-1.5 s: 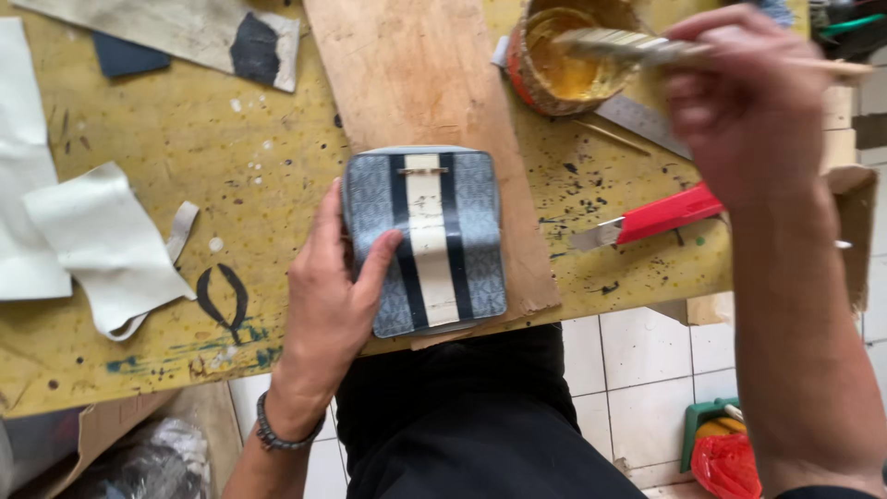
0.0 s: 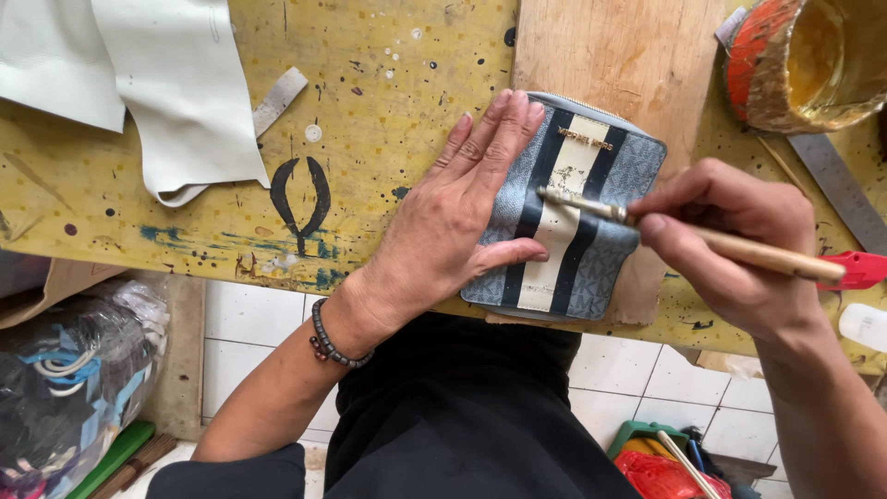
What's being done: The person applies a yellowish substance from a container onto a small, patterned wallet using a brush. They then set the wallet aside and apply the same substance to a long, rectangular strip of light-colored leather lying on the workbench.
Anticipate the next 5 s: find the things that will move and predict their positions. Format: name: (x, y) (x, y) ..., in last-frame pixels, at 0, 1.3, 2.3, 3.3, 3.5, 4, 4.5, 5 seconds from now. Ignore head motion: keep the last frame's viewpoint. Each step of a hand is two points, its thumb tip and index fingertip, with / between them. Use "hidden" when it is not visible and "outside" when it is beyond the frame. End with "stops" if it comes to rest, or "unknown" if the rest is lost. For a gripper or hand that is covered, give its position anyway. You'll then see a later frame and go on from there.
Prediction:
wooden-handled brush: (690, 234) (681, 219) (709, 240) (692, 209) (696, 205) (695, 210) (698, 190) (686, 209)
right hand: (642, 222)/(638, 215) (642, 193)/(643, 191) (676, 212)/(682, 214) (640, 190)/(639, 191) (636, 190)/(637, 191) (632, 191)/(629, 198) (641, 163)/(648, 166) (635, 181)/(636, 182)

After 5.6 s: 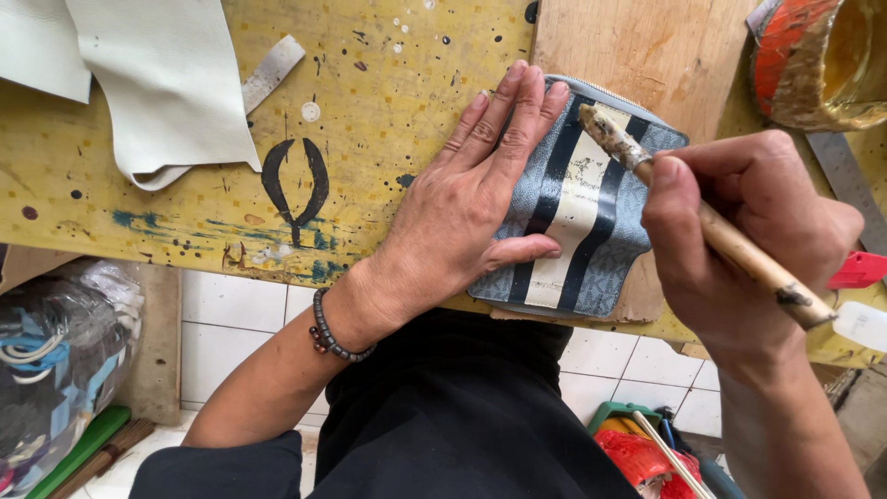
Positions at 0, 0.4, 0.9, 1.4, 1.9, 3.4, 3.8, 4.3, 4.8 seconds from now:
blue patterned wallet with stripes: (578, 198) (577, 199) (579, 198) (579, 197) (581, 199) (576, 219) (586, 218) (580, 213) (579, 212)
wooden-handled brush: (704, 218) (692, 217) (704, 201) (718, 211) (753, 229) outside (794, 237) (771, 231) (753, 260)
left hand: (558, 258)/(544, 91) (562, 260)/(546, 91) (559, 259)/(549, 93) (559, 260)/(545, 90) (557, 263)/(550, 90) (584, 334)/(605, 274) (585, 324)/(606, 285) (585, 318)/(603, 279) (583, 316)/(598, 279)
right hand: (670, 154)/(680, 174) (659, 152)/(663, 171) (666, 133)/(678, 161) (675, 161)/(670, 167) (695, 204)/(692, 212) outside (739, 216)/(726, 206) (725, 202)/(719, 203) (703, 243)/(696, 241)

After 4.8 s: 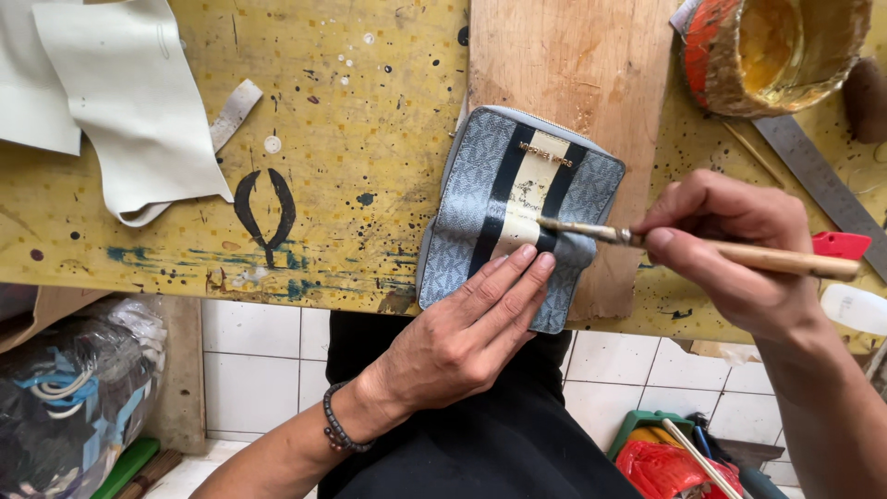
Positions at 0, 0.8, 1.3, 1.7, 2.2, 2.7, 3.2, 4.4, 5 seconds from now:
blue patterned wallet with stripes: (524, 216) (525, 216) (524, 215) (525, 215) (523, 213) (524, 212) (523, 213) (528, 219) (519, 250)
wooden-handled brush: (697, 248) (706, 243) (683, 246) (719, 234) (705, 235) (681, 239) (691, 237) outside outside
left hand: (536, 315)/(549, 279) (533, 318)/(549, 280) (535, 319)/(547, 281) (534, 320)/(544, 283) (530, 317)/(543, 279) (529, 314)/(543, 279) (529, 312)/(542, 281) (483, 292)/(460, 246) (485, 288)/(484, 232)
right hand: (648, 236)/(643, 235) (658, 230)/(651, 228) (646, 222)/(643, 222) (680, 197)/(676, 200) (655, 198)/(649, 200) (638, 200)/(634, 209) (643, 207)/(640, 210) outside outside

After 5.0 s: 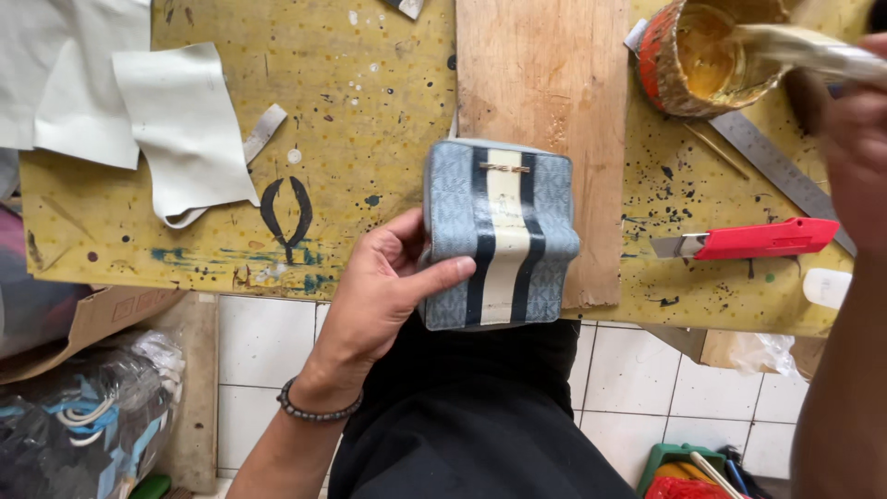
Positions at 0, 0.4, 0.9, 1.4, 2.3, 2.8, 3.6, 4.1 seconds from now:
blue patterned wallet with stripes: (502, 233) (512, 216) (512, 204) stops
wooden-handled brush: (859, 64) (837, 80) (810, 156) (608, 271) (606, 256) (590, 294) stops
left hand: (474, 266)/(472, 221) (465, 192)/(482, 186) (465, 175)/(480, 176) (468, 174)/(478, 176) (468, 174)/(479, 171) (468, 174)/(478, 173) (470, 173)/(480, 170) (467, 175)/(475, 177)
right hand: outside/(886, 46) (852, 83)/(839, 71) (824, 145)/(807, 154) (567, 258)/(566, 248) (565, 243)/(562, 233) (546, 284)/(544, 288) (547, 281)/(544, 279) (541, 276)/(542, 270)

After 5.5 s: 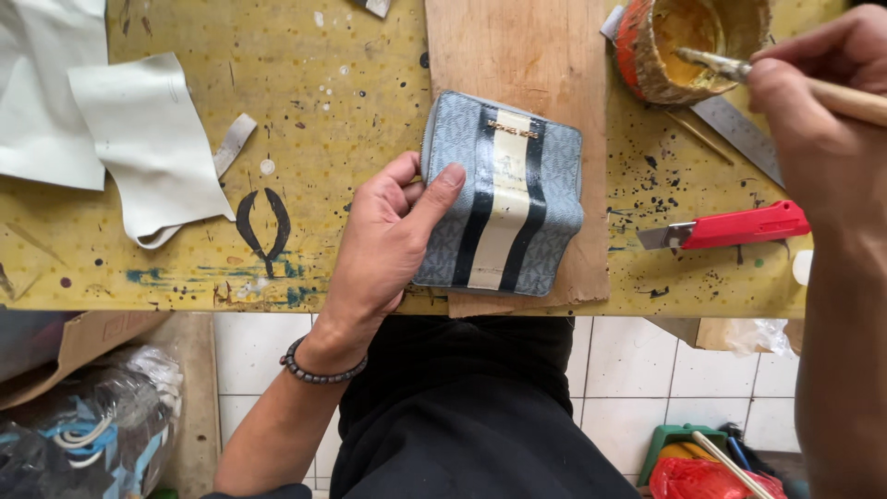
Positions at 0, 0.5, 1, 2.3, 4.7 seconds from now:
blue patterned wallet with stripes: (504, 197) (509, 198) (501, 195) (499, 202) (497, 223)
wooden-handled brush: (804, 89) (814, 74) hidden (648, 296) (777, 181)
left hand: (460, 170)/(472, 162) (458, 178)/(470, 185) (451, 164)/(456, 187) (457, 175)/(466, 192) (426, 172)/(476, 177)
right hand: (762, 62)/(769, 53) (835, 68)/(810, 64) (857, 170)/(808, 85) (584, 270)/(573, 261) (757, 180)/(731, 170)

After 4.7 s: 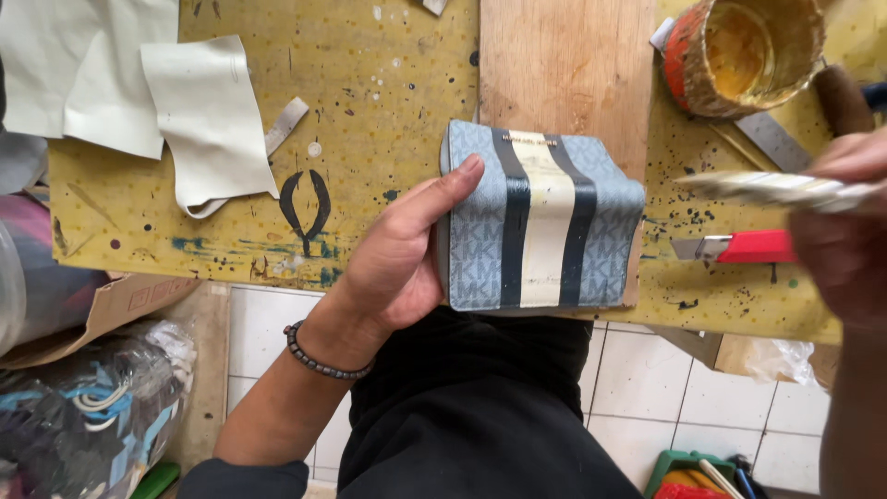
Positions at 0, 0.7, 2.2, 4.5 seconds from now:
blue patterned wallet with stripes: (543, 216) (556, 214) (525, 186) (551, 193)
wooden-handled brush: (832, 195) (717, 304) outside (781, 232)
left hand: (479, 161)/(525, 170) (491, 154)/(532, 163) (445, 159)/(474, 168) (483, 151)/(530, 156)
right hand: (811, 194)/(784, 183) (677, 278)/(655, 276) outside/(875, 61) (795, 218)/(756, 205)

